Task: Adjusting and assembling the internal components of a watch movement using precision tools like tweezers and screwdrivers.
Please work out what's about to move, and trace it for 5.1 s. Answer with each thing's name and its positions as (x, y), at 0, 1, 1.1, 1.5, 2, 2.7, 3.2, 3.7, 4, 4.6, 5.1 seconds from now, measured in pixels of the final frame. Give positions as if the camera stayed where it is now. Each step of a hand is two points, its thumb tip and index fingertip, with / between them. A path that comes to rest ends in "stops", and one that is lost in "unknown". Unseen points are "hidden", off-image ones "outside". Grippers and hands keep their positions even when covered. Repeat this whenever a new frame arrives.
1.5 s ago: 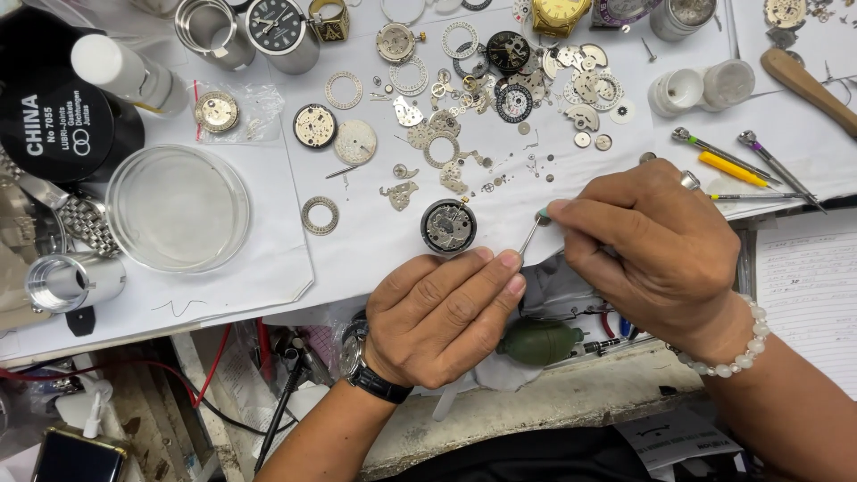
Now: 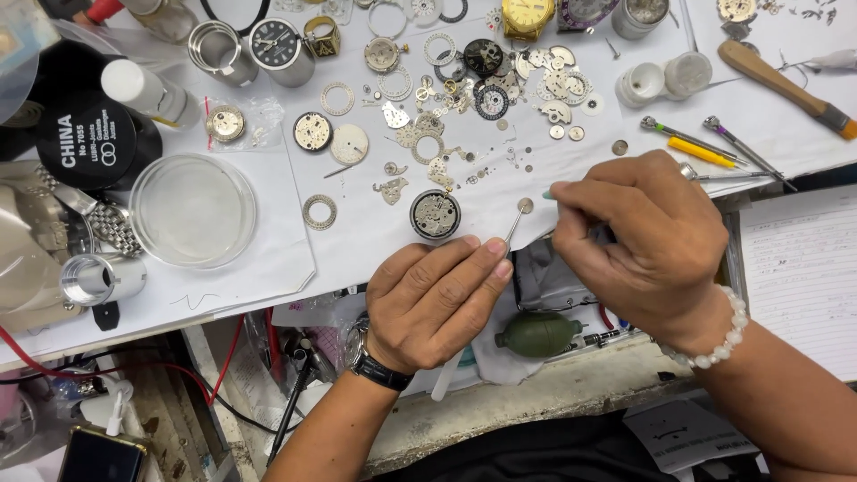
steel tweezers: (479, 303) (480, 300) (479, 299) (479, 301) (479, 302) (478, 302) (477, 304) (475, 304) (476, 306) (480, 321) (483, 314)
teal cleaning putty: (550, 195) (533, 200) (533, 200) (539, 201) (546, 203) (530, 210) (528, 209) (540, 204) (548, 201) (537, 207) (536, 206)
right hand: (565, 183)/(559, 191) (545, 192)/(537, 193) (545, 190)/(539, 191) (543, 194)/(546, 187) (558, 207)/(558, 206) (548, 208)/(541, 206) (546, 209)/(537, 207) (556, 199)/(545, 204) (561, 198)/(554, 198) (545, 200)/(545, 201) (550, 198)/(547, 200)

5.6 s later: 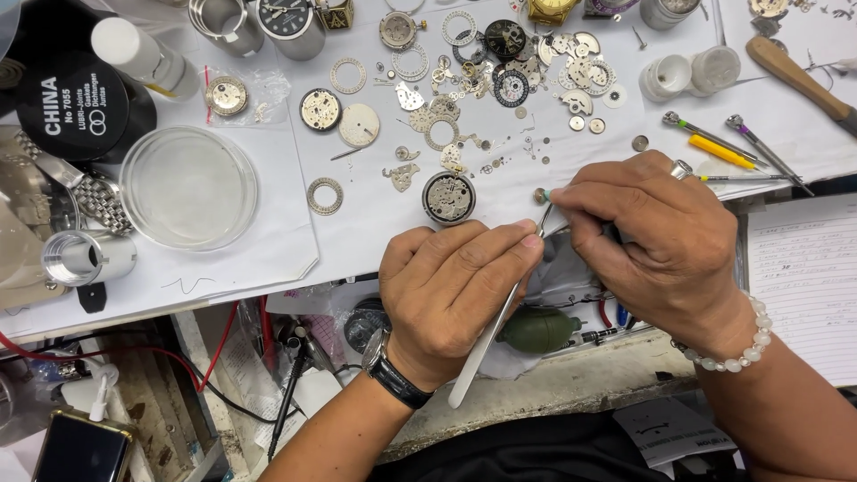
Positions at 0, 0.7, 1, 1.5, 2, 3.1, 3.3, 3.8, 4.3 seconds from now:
steel tweezers: (502, 307) (480, 309) (490, 303) (490, 299) (485, 299) (474, 307) (472, 302) (469, 296) (469, 292)
teal cleaning putty: (550, 197) (554, 196) (552, 199) (544, 202) hidden (538, 210) (538, 204) (537, 206) (544, 201)
small round metal watch wheel: (541, 195) (541, 195) (541, 201) (540, 202) (540, 204) (533, 212) (534, 207) stops
left hand: (529, 257)/(535, 246) (504, 270)/(509, 264) (502, 257)/(521, 260) (510, 260)/(515, 269) (504, 266)/(507, 275) (514, 255)/(513, 252) (513, 253)/(508, 247) stops

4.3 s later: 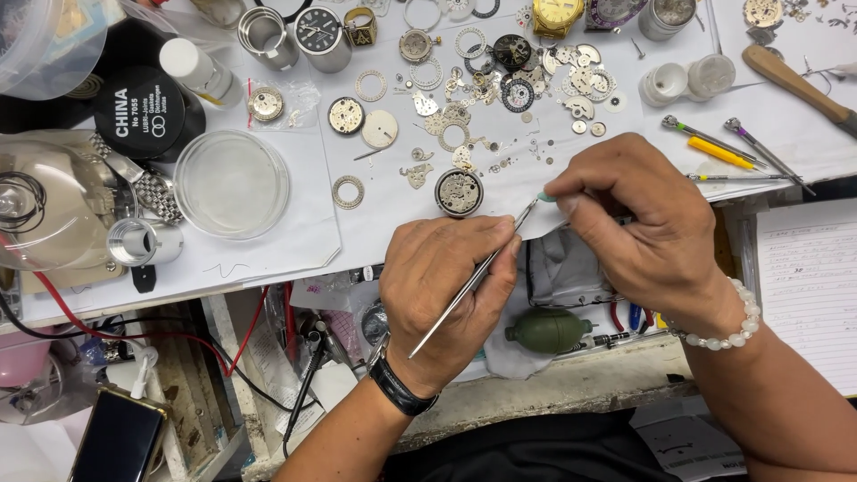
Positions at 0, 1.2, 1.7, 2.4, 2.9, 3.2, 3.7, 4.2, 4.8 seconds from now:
steel tweezers: (475, 277) (480, 296) (482, 277) (483, 273) (485, 276) stops
teal cleaning putty: (546, 197) (640, 164) (667, 174) (536, 192) (550, 179) (541, 190) stops
small round metal watch wheel: (538, 199) (528, 182) (527, 179) (531, 186) (534, 189) stops
left hand: (512, 237)/(507, 233) (499, 250)/(503, 249) (495, 238)/(504, 244) (497, 244)/(503, 256) stops
right hand: (560, 197)/(550, 194) (613, 160)/(627, 141) (686, 145)/(646, 180) (547, 197)/(547, 183) (553, 186)/(555, 177) (550, 184)/(547, 177) (552, 184)/(549, 177) (557, 196)/(552, 187) (555, 198)/(552, 188)

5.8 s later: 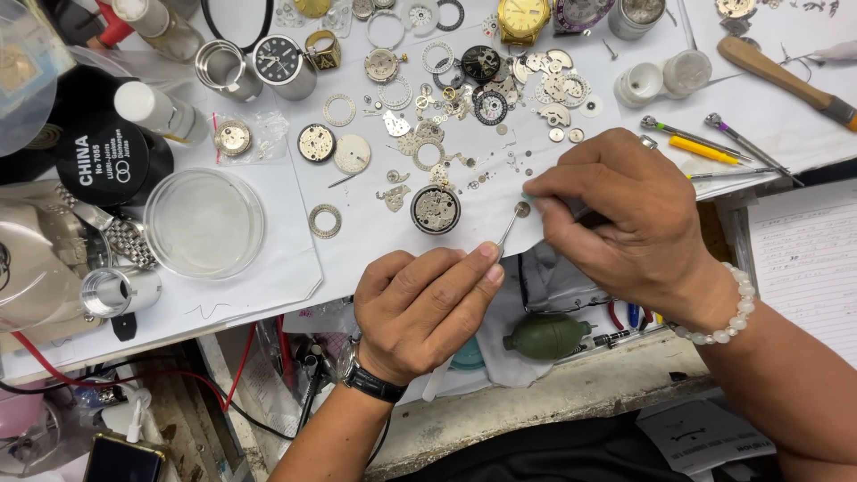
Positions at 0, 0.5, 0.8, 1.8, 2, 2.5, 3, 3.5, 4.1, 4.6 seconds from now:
teal cleaning putty: (528, 193) (528, 203) (528, 208) (521, 193) (521, 198) (528, 210) (527, 214) (529, 201) (524, 191) (518, 207)
right hand: (542, 193)/(533, 189) (533, 202)/(540, 200) (532, 206)/(542, 205) (528, 199)/(527, 196) (530, 194)/(527, 191) (528, 210)/(539, 207) (530, 210)/(537, 215) (533, 197)/(537, 198) (530, 189)/(529, 188) (526, 204)/(527, 198)

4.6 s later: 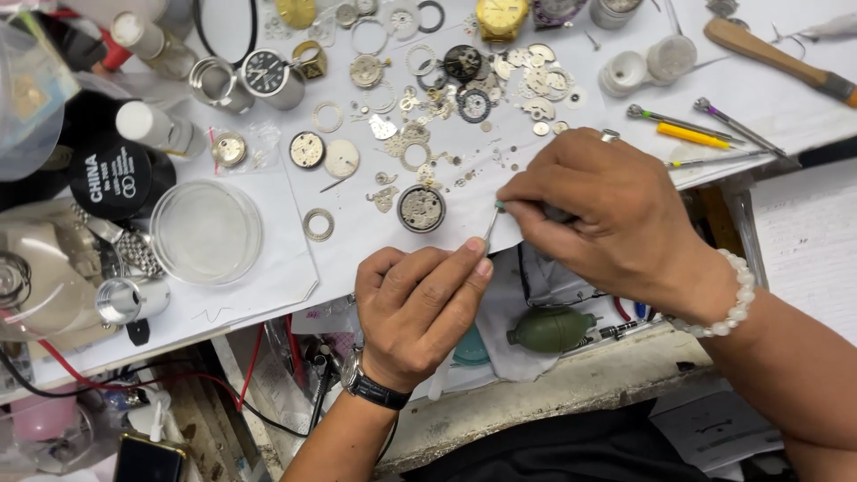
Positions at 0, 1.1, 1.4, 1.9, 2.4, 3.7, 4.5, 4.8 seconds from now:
steel tweezers: (466, 303) (461, 310) (459, 310) (451, 305) (445, 304) (470, 312) (461, 303) (465, 289)
teal cleaning putty: (501, 204) (498, 210) hidden hidden hidden (596, 156) (564, 147) (567, 144)
small round metal watch wheel: (501, 208) (499, 210) (500, 208) (502, 205) hidden (502, 203) (496, 191) (499, 190)
right hand: (509, 200)/(509, 194) (511, 209)/(506, 207) (512, 207)/(505, 208) (519, 198)/(510, 191) (515, 208)/(506, 200) (606, 153)/(608, 150) (575, 148)/(589, 132) (617, 164)/(627, 152)

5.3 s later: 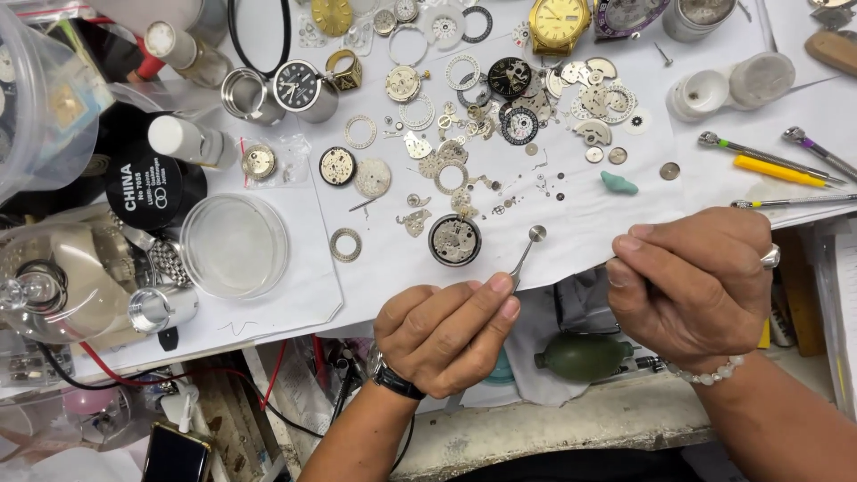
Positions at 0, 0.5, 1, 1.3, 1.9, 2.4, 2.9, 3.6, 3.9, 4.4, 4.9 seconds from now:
steel tweezers: (494, 321) (489, 321) (492, 361) (516, 450) outside outside outside outside (458, 432) (439, 387) (436, 377)
small round metal watch wheel: (537, 233) (536, 234) (552, 260) (598, 338) (604, 410) (601, 416) (601, 409) (582, 378) (534, 309) (536, 275) (530, 274)
thin steel screwdriver with yellow band: (793, 202) (793, 202) (793, 202) (793, 202) (793, 202) (793, 202) (793, 202) (793, 202) (793, 202) (783, 216) outside
left hand: (503, 293)/(511, 310) (499, 287)/(509, 311) (504, 324)/(517, 351) (535, 422)/(541, 447) (531, 481)/outside outside outside (510, 479)/(539, 474) (492, 388)/(493, 393) (488, 337)/(479, 336) (491, 331)/(479, 327)
right hand: (618, 262)/(626, 248) (619, 262)/(625, 247) (595, 348)/(597, 317) (551, 392)/(535, 380) outside outside outside (539, 420)/(527, 414) (636, 348)/(639, 325) (797, 213)/(815, 205) (849, 141)/outside

